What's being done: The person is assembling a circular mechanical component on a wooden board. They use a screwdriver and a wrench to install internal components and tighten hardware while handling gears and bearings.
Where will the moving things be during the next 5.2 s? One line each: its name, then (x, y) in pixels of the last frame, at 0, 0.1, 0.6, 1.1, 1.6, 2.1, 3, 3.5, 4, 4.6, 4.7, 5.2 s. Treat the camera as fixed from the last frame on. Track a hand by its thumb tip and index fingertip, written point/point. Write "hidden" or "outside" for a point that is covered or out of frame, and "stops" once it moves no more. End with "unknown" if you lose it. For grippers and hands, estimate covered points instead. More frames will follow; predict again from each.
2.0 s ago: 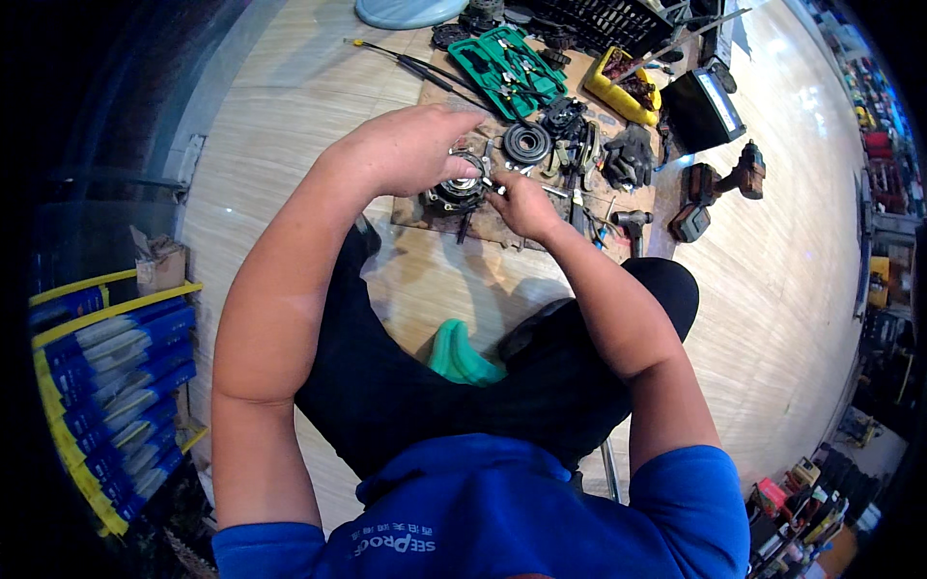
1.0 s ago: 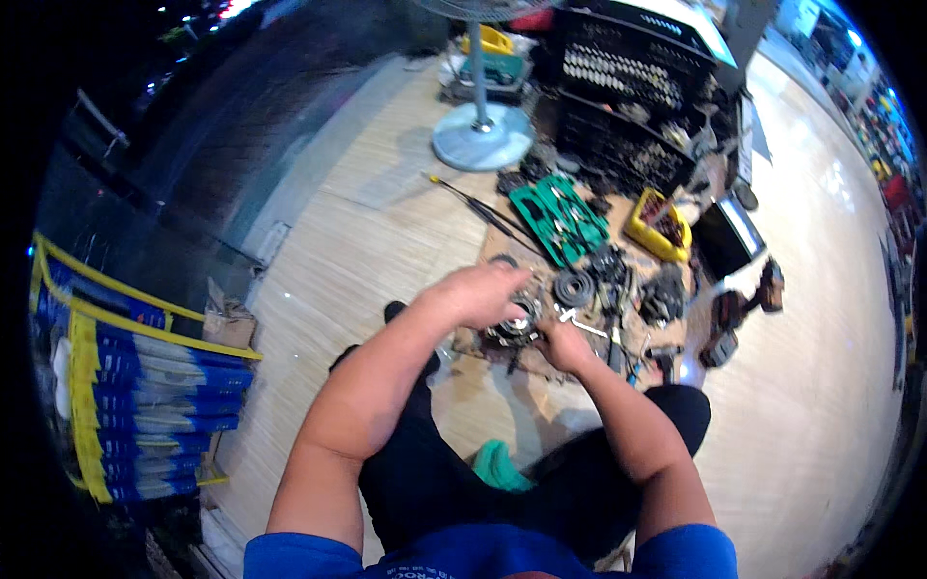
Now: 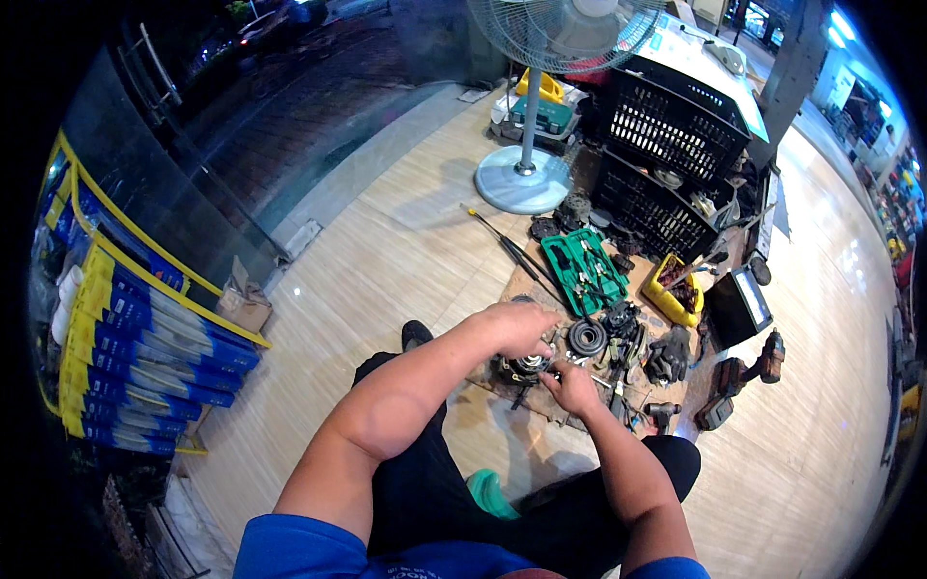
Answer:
round metal compressor housing: (523, 363) (523, 362) (525, 363) (531, 361) (534, 358) (535, 358) (543, 359) (545, 360) (548, 360) (540, 357) stops
right hand: (543, 377)/(553, 374) (542, 377)/(553, 374) (546, 381)/(550, 372) (550, 382)/(546, 361) (549, 369)/(546, 361) (556, 362)/(543, 364) (540, 348)/(531, 365) (542, 372)/(542, 362) (541, 373)/(534, 365) (536, 377)/(542, 371) (539, 380)/(544, 366) (541, 375)/(544, 363)

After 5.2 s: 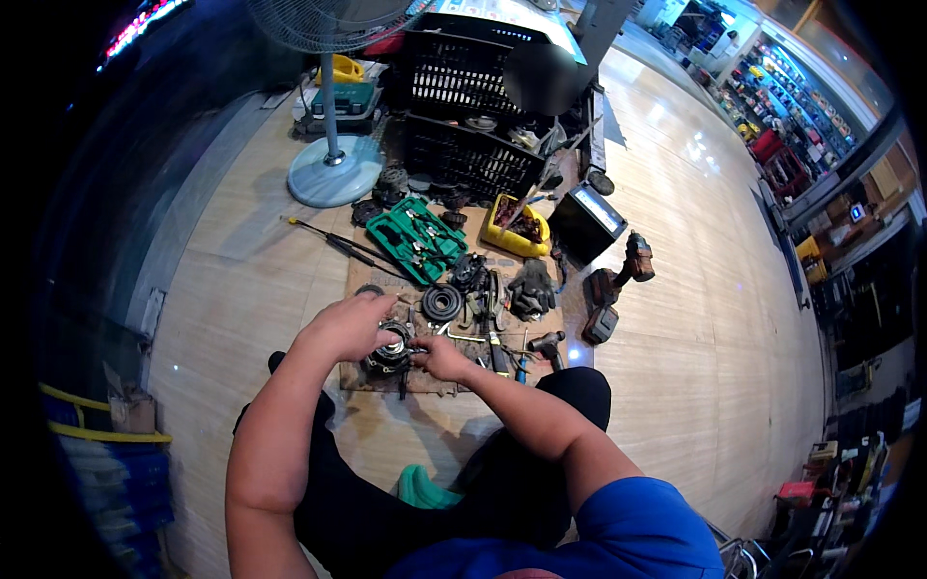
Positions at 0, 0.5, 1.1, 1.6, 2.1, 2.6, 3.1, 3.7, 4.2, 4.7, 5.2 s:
right hand: (409, 359)/(407, 346) (415, 337)/(412, 349) (412, 339)/(416, 357) (406, 348)/(416, 351) (407, 348)/(421, 335) (411, 352)/(421, 340) (416, 349)/(423, 336) (419, 355)/(411, 351) (406, 359)/(414, 351) (417, 360)/(411, 343) (420, 341)/(413, 347)

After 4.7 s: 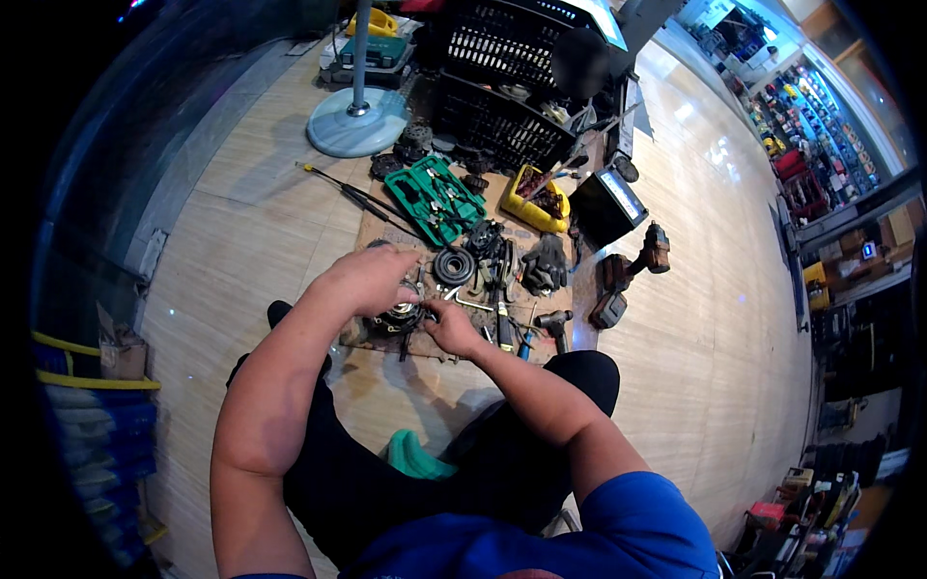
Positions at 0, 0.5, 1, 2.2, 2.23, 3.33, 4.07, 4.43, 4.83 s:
right hand: (425, 323)/(420, 304) (430, 302)/(421, 308) (420, 305)/(422, 316) (426, 316)/(414, 308) (427, 317)/(415, 309) (418, 316)/(421, 300) (429, 301)/(417, 305) stops

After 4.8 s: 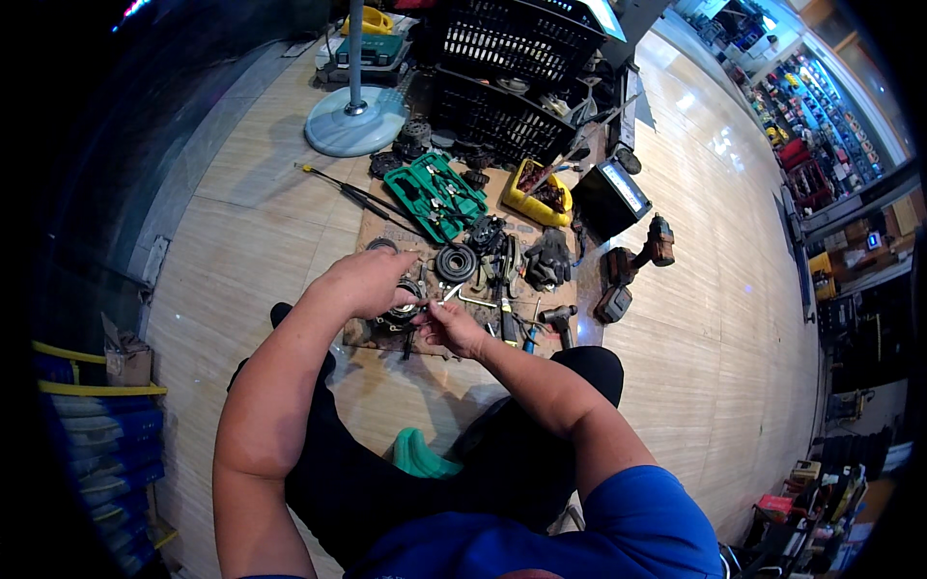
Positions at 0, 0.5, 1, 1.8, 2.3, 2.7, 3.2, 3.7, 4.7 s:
right hand: (431, 299)/(419, 306) (418, 304)/(423, 316) (424, 311)/(437, 299) (425, 320)/(417, 312) (411, 317)/(423, 317) (419, 323)/(419, 310) (422, 312)/(425, 297) (432, 301)/(421, 304) (421, 295)/(418, 309)

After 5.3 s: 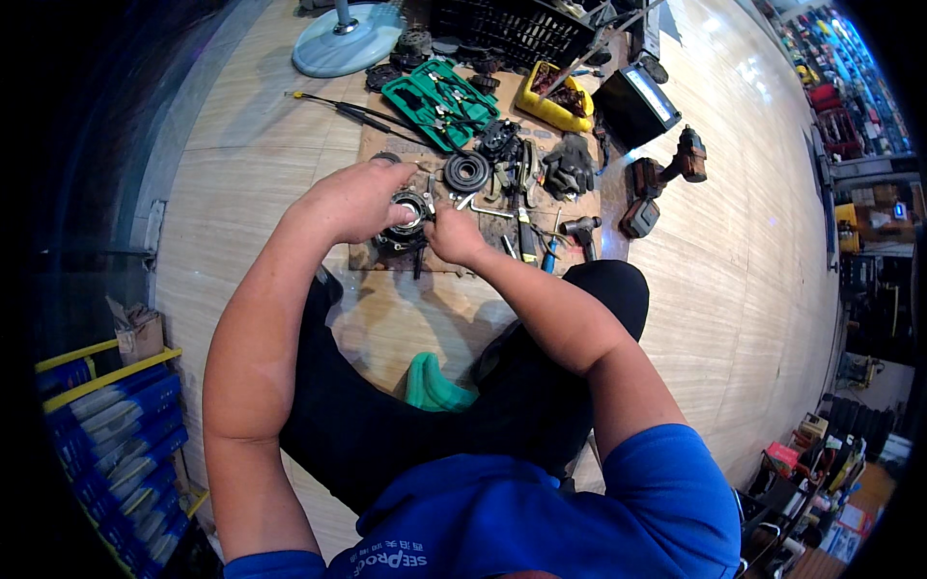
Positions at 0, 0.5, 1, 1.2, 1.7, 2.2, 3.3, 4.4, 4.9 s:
right hand: (429, 225)/(433, 216) (433, 233)/(420, 227) (415, 235)/(424, 228) (422, 234)/(428, 221) (427, 234)/(422, 219) (440, 212)/(426, 213) (418, 220)/(434, 223) (433, 237)/(422, 229) (435, 241)/(424, 235)

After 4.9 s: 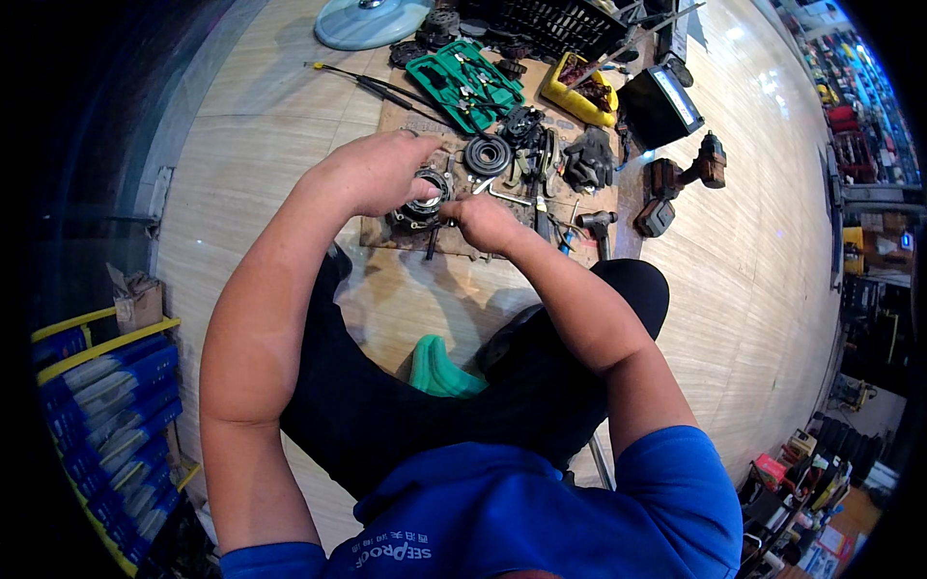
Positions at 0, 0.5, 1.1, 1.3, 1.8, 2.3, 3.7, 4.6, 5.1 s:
right hand: (454, 222)/(443, 215) (449, 213)/(444, 193) (449, 193)/(447, 207) (437, 206)/(445, 209) (451, 214)/(444, 201) (449, 222)/(443, 214) (444, 206)/(452, 209) (432, 217)/(452, 204) (444, 219)/(445, 200)

